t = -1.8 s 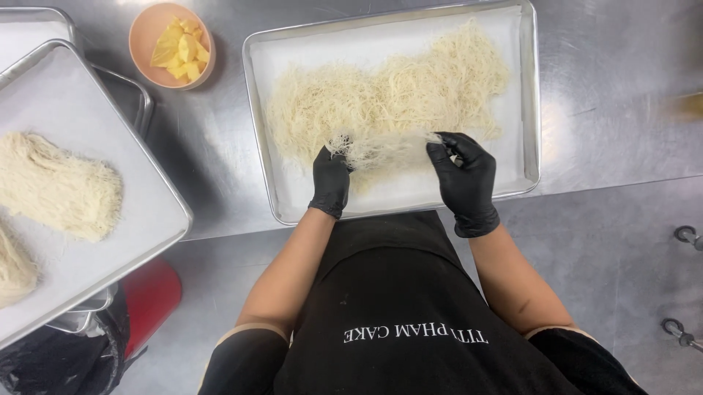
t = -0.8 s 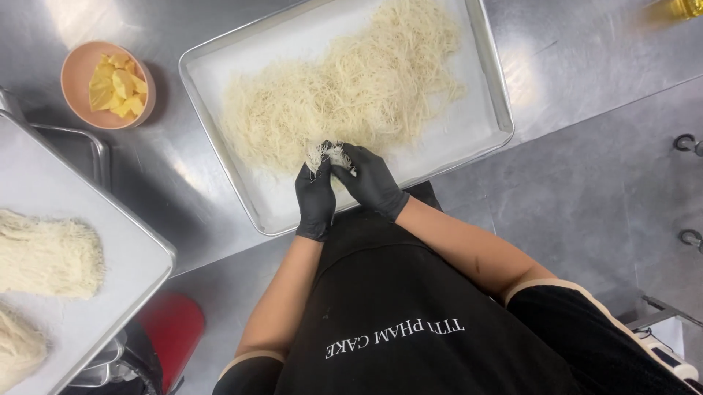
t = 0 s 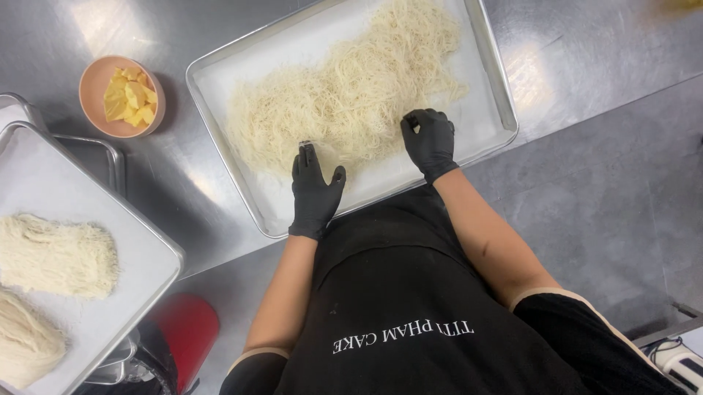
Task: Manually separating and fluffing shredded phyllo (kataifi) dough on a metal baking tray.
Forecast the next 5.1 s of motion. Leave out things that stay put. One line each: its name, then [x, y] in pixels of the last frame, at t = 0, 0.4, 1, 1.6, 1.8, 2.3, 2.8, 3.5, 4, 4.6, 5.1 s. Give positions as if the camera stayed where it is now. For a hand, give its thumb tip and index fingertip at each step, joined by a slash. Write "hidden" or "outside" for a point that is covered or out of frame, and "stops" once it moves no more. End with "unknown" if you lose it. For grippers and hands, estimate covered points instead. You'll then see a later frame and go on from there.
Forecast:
loose pile of shredded kataifi dough: [345, 99] [347, 109] [341, 113] [341, 108] [332, 105] [317, 109] [308, 112] [335, 119] [340, 116] [344, 104] [336, 110]
left hand: [338, 168]/[313, 145] [378, 163]/[374, 148] [343, 157]/[340, 152] [316, 166]/[312, 164] [320, 169]/[314, 166] [274, 152]/[276, 139] [302, 156]/[292, 137] [306, 162]/[293, 146] [367, 126]/[368, 112] [322, 160]/[323, 131] [346, 148]/[323, 120]
right hand: [404, 123]/[410, 117] [412, 144]/[414, 139] [433, 143]/[422, 129] [424, 118]/[415, 120] [359, 159]/[349, 129] [362, 136]/[359, 131] [323, 155]/[322, 150] [406, 104]/[405, 96] [441, 73]/[436, 74] [368, 130]/[363, 99] [415, 88]/[419, 85]

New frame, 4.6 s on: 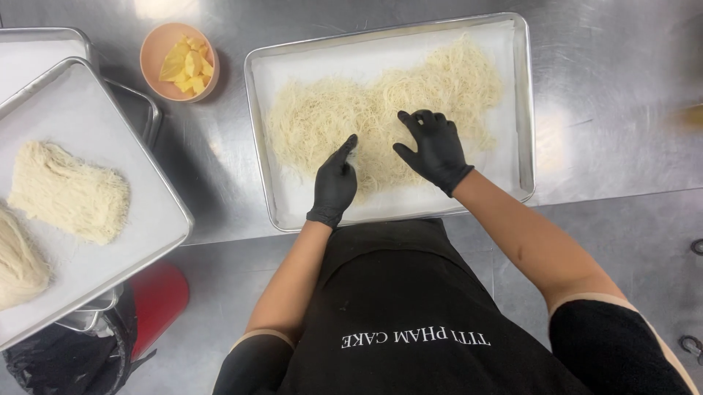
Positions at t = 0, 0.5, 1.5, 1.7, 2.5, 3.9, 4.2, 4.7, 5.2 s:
loose pile of shredded kataifi dough: [382, 118] [379, 121] [392, 121] [383, 117] [382, 121] [396, 132] stops
left hand: [348, 165]/[355, 138] [371, 159]/[357, 128] [363, 124]/[372, 112] [415, 155]/[414, 122] [338, 187]/[345, 163] [351, 129]/[343, 110] [319, 96]/[312, 74] [389, 136]/[379, 103] [318, 88]/[314, 77]
right hand: [399, 148]/[401, 118] [470, 117]/[475, 115] [516, 117]/[508, 97] [458, 140]/[453, 125] [451, 129]/[457, 113] [462, 119]/[458, 104] [488, 87]/[485, 74] [409, 147]/[404, 104] [482, 125]/[474, 111]

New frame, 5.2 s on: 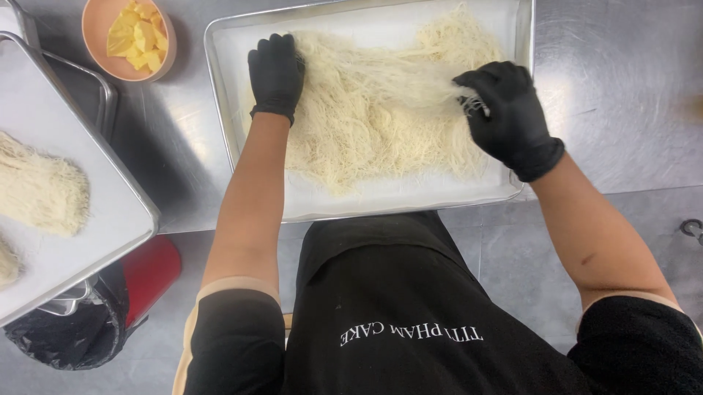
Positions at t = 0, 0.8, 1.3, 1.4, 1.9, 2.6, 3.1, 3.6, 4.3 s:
loose pile of shredded kataifi dough: [379, 108] [380, 100] [381, 95] [380, 95] [381, 100] [368, 104] [365, 102] [361, 100] [371, 94]
left hand: [295, 57]/[290, 45] [360, 117]/[359, 111] [377, 172]/[374, 166] [375, 178]/[372, 172] [357, 157]/[362, 155] [391, 158]/[382, 130] [347, 144]/[350, 133] [357, 151]/[361, 140] [329, 142]/[302, 104]
right hand: [470, 103]/[461, 88] [475, 142]/[460, 135] [383, 166]/[380, 160] [380, 170]/[379, 166] [409, 163]/[402, 157] [434, 159]/[421, 161] [487, 134]/[464, 128] [423, 133]/[408, 126] [366, 121]/[376, 94]

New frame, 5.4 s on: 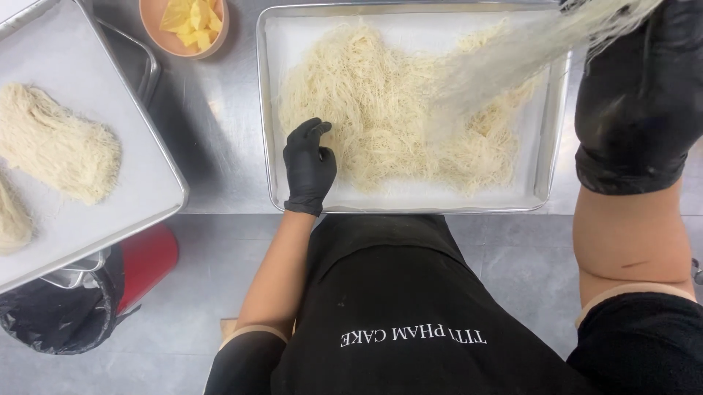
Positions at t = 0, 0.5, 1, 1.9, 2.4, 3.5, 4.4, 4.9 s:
loose pile of shredded kataifi dough: [401, 108] [409, 109] [409, 110] [394, 104] [406, 100] [426, 99] [424, 105] [415, 105]
left hand: [322, 149]/[328, 127] [451, 120]/[453, 97] [376, 108]/[373, 94] [389, 134]/[392, 123] [418, 146]/[420, 148] [345, 140]/[345, 133] [367, 185]/[376, 175] [353, 170]/[368, 161]
right hand: [609, 35]/[596, 21] [608, 26]/[589, 2] unknown

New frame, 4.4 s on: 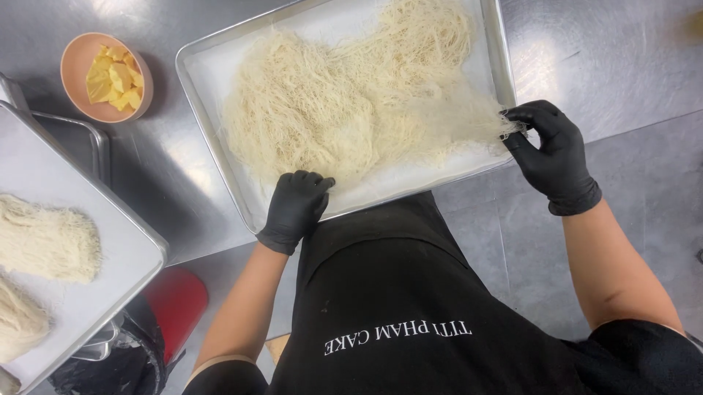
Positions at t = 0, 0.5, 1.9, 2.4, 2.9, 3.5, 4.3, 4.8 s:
loose pile of shredded kataifi dough: [351, 101] [349, 101] [351, 111] [352, 112] [328, 117] [318, 116] [319, 107] [303, 129]
left hand: [326, 193]/[332, 181] [310, 181]/[323, 168] [264, 111]/[231, 87] [257, 82]/[246, 75] [214, 113]/[175, 103] [232, 173]/[233, 163] [286, 169]/[262, 150] [294, 148]/[287, 136]
right hand: [502, 136]/[501, 117] [451, 87]/[453, 60] [428, 35]/[433, 7] [455, 28]/[457, 16] [343, 59]/[334, 41] [281, 100]/[263, 83] [256, 106]/[258, 98] [321, 77]/[309, 55]

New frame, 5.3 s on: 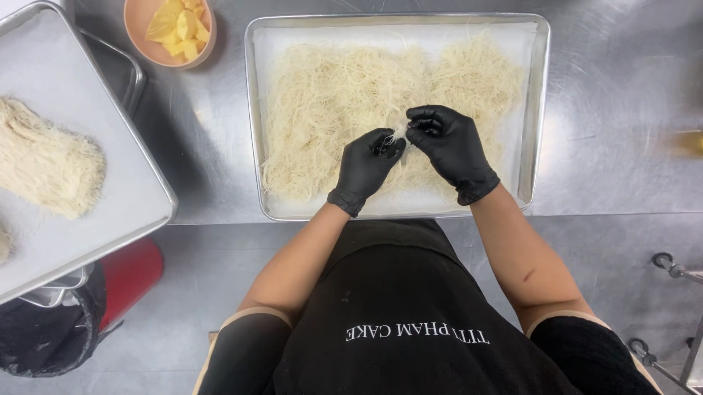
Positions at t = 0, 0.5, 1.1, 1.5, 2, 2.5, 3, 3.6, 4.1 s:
left hand: [402, 144]/[393, 135] [362, 134]/[355, 125] [368, 143]/[365, 138] [383, 143]/[380, 134] [405, 157]/[401, 143] [395, 152]/[388, 135] [380, 157]/[393, 143] [380, 151]/[382, 144] [390, 163]/[389, 161]
right hand: [410, 134]/[409, 114] [478, 130]/[483, 101] [410, 151]/[413, 134] [426, 144]/[428, 122] [411, 151]/[416, 128] [420, 151]/[424, 125] [412, 125]/[410, 112] [385, 156]/[393, 150] [393, 171]/[403, 164]

